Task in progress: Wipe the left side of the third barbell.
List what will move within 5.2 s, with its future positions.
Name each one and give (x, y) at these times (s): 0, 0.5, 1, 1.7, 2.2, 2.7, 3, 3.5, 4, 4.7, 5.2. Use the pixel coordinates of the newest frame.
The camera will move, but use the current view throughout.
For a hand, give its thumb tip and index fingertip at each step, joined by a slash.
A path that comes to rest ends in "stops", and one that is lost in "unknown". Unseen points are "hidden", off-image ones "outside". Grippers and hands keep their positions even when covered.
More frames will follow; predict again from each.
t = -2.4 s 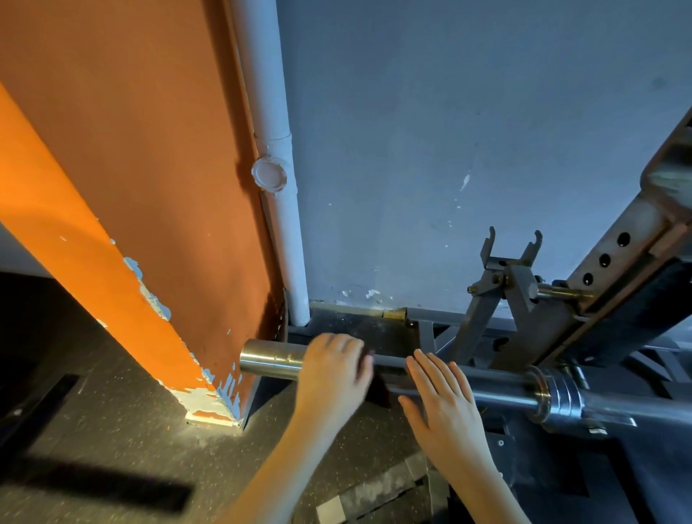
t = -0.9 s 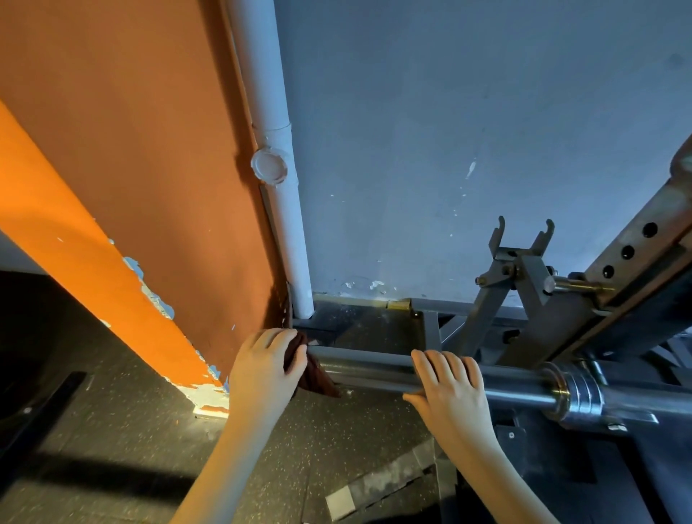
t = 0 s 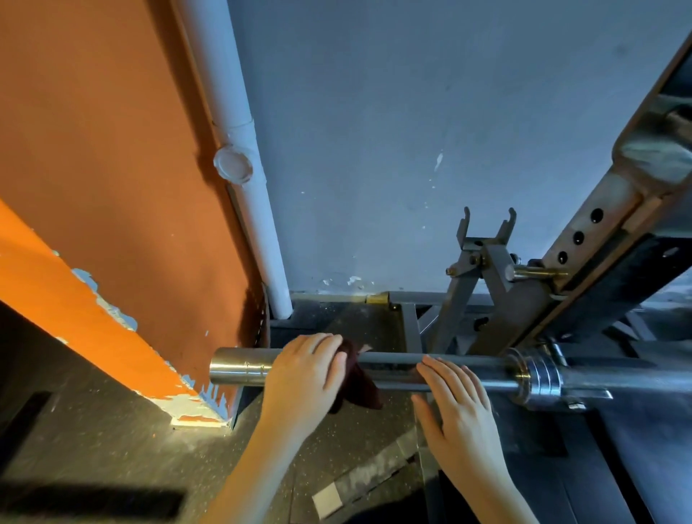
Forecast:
dark red cloth: (353, 376) (391, 374) (420, 366) (585, 396) (524, 372) (519, 373) (521, 360) (516, 363) (525, 361) (520, 353) (513, 338)
left hand: (339, 351)/(338, 344) (368, 337)/(369, 309) (339, 358)/(340, 352) (473, 373)/(474, 339) (462, 392)/(465, 353) (456, 389)/(456, 346) (479, 380)/(458, 348) (481, 376)/(454, 348) (473, 380)/(456, 348) (477, 359)/(451, 338) (477, 354)/(449, 340)
right hand: (417, 395)/(417, 368) (415, 389)/(418, 352) (403, 376)/(427, 346) (578, 404)/(594, 374) (520, 384)/(523, 362) (514, 385)/(516, 360) (514, 358)/(516, 341) (513, 361)/(516, 344) (522, 370)/(522, 348) (513, 355)/(525, 338) (510, 339)/(519, 319)

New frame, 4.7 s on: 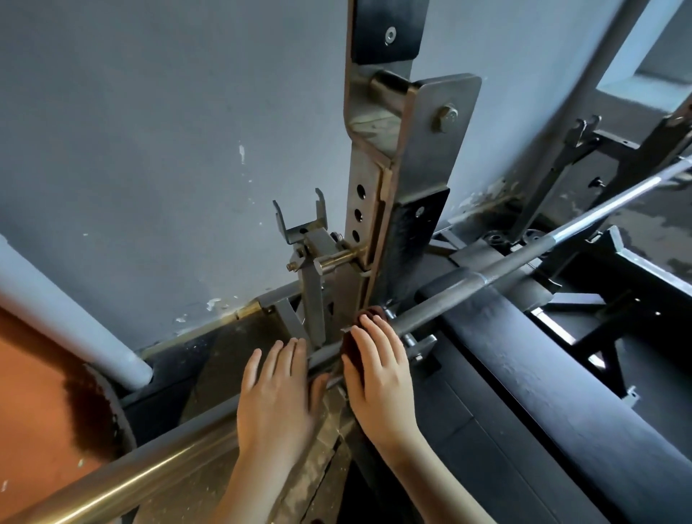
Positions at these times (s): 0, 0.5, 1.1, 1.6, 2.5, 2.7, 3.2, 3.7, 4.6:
dark red cloth: (355, 344) (343, 333) (363, 346) (418, 317) (437, 304) (399, 315) (412, 325) (440, 309) (531, 384)
left hand: (320, 370)/(295, 354) (319, 365)/(295, 356) (323, 359)/(297, 359) (360, 355)/(334, 347) (381, 357)/(349, 330) (380, 354)/(345, 330) (386, 360)/(352, 333) (385, 369)/(357, 332) (429, 391)/(422, 357)
right hand: (348, 350)/(354, 325) (340, 336)/(343, 310) (356, 379)/(352, 353) (415, 324)/(423, 303) (434, 314)/(439, 295) (390, 338)/(386, 313) (406, 327)/(405, 307) (432, 313)/(432, 296) (527, 378)/(526, 350)

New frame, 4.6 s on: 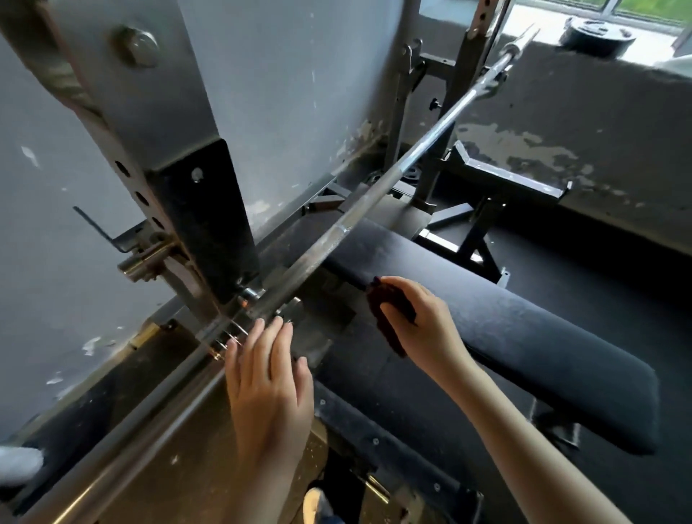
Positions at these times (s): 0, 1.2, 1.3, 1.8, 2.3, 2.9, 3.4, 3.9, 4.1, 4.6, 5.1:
dark red cloth: (389, 309) outside outside (501, 214) (357, 215) (336, 240) (321, 249) (306, 255) (330, 247) (319, 265) (303, 282)
left hand: (295, 356)/(283, 325) (564, 305)/(533, 287) (555, 296)/(524, 278) (424, 264)/(395, 252) (315, 273)/(287, 265) (306, 284)/(272, 279) (304, 290)/(276, 275) (310, 284)/(280, 277) (312, 289)/(282, 276) (311, 299)/(280, 279) (308, 295)/(277, 282)
right hand: (385, 305)/(379, 280) outside outside/(677, 241) (505, 220)/(485, 198) (362, 220)/(340, 204) (353, 253)/(337, 240) (328, 258)/(315, 245) (302, 254)/(289, 252) (341, 258)/(329, 246) (323, 267)/(310, 259) (317, 288)/(299, 274)

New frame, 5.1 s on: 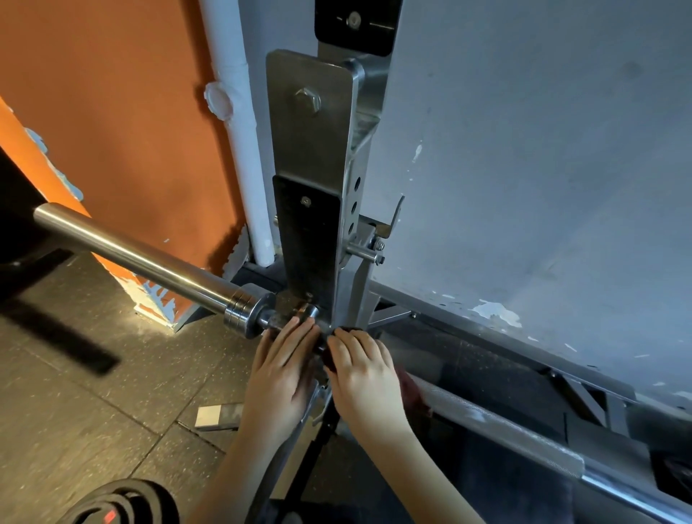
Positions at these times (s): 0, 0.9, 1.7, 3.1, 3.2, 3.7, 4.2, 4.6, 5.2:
dark red cloth: (330, 352) (369, 374) (314, 347) (302, 353) (284, 338) (319, 360) (358, 379) (371, 382) (364, 378)
left hand: (313, 360)/(316, 324) (311, 360)/(316, 327) (285, 359)/(288, 320) (257, 320)/(259, 287) (258, 320)/(258, 287) (266, 323)/(259, 289) (304, 344)/(294, 315) (319, 346)/(301, 319) (319, 347)/(306, 322)
right hand: (331, 371)/(335, 344) (367, 394)/(371, 357) (316, 363)/(324, 337) (310, 373)/(298, 338) (291, 355)/(282, 319) (322, 382)/(318, 343) (362, 398)/(356, 360) (373, 406)/(371, 363) (367, 403)/(358, 361)

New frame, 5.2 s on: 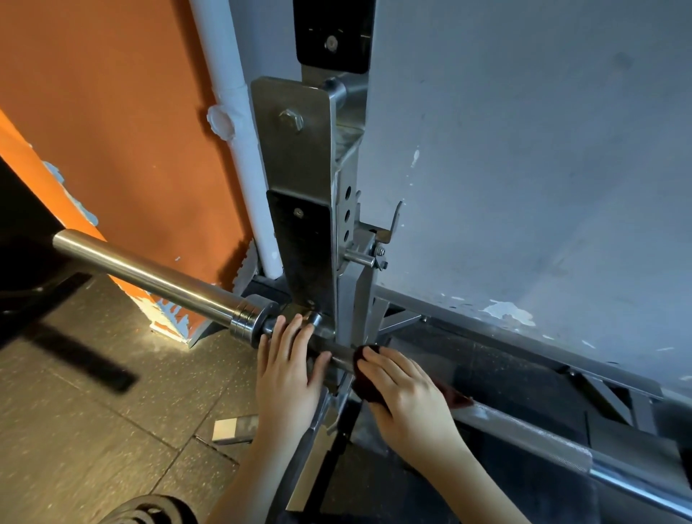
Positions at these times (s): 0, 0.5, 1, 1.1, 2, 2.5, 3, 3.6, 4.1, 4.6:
dark red cloth: (368, 380) (364, 368) (360, 364) (368, 371) (356, 363) (386, 382) (417, 390) (409, 388) (467, 401) (445, 400)
left hand: (323, 352)/(309, 329) (310, 350)/(307, 325) (310, 351)/(308, 326) (309, 351)/(308, 326) (312, 352)/(307, 325) (350, 351)/(340, 330) (350, 354)/(341, 336) (358, 348)/(345, 334) (377, 367)/(374, 348) (379, 365)/(373, 348)
right hand: (371, 405)/(361, 364) (363, 377)/(354, 358) (357, 359)/(354, 347) (366, 379)/(362, 358) (355, 381)/(359, 362) (388, 402)/(391, 369) (421, 403)/(423, 382) (404, 401)/(409, 378) (466, 400)/(471, 393) (438, 404)/(450, 384)

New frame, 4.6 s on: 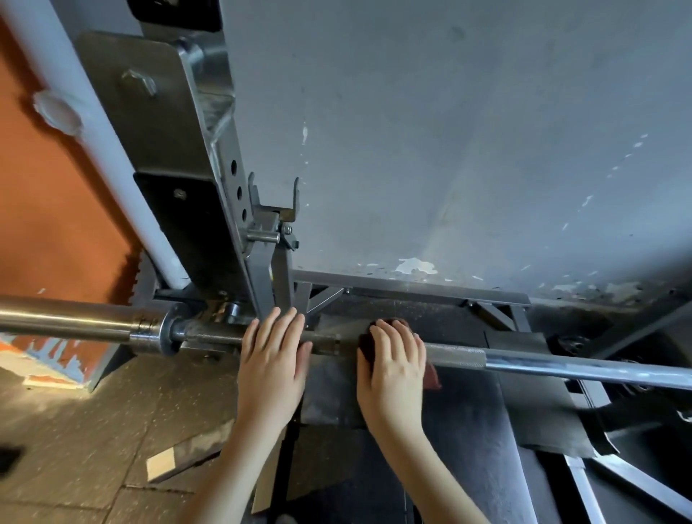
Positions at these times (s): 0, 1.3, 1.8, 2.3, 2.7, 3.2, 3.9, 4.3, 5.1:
dark red cloth: (371, 348) (403, 351) (390, 335) (393, 345) (417, 343) (424, 330) (444, 345) (448, 347) (428, 346)
left hand: (306, 335)/(297, 323) (346, 343)/(331, 324) (349, 339)/(329, 323) (351, 341)/(330, 327) (349, 339)/(331, 327) (349, 340)/(329, 328) (378, 336)/(353, 330) (374, 339)/(354, 329) (358, 333)/(343, 322)
right hand: (366, 353)/(373, 333) (394, 390)/(393, 352) (388, 330)/(395, 325) (392, 352)/(400, 339) (410, 364)/(413, 345) (427, 325)/(428, 320) (439, 360)/(440, 344) (447, 351)/(447, 340) (425, 341)/(431, 328)

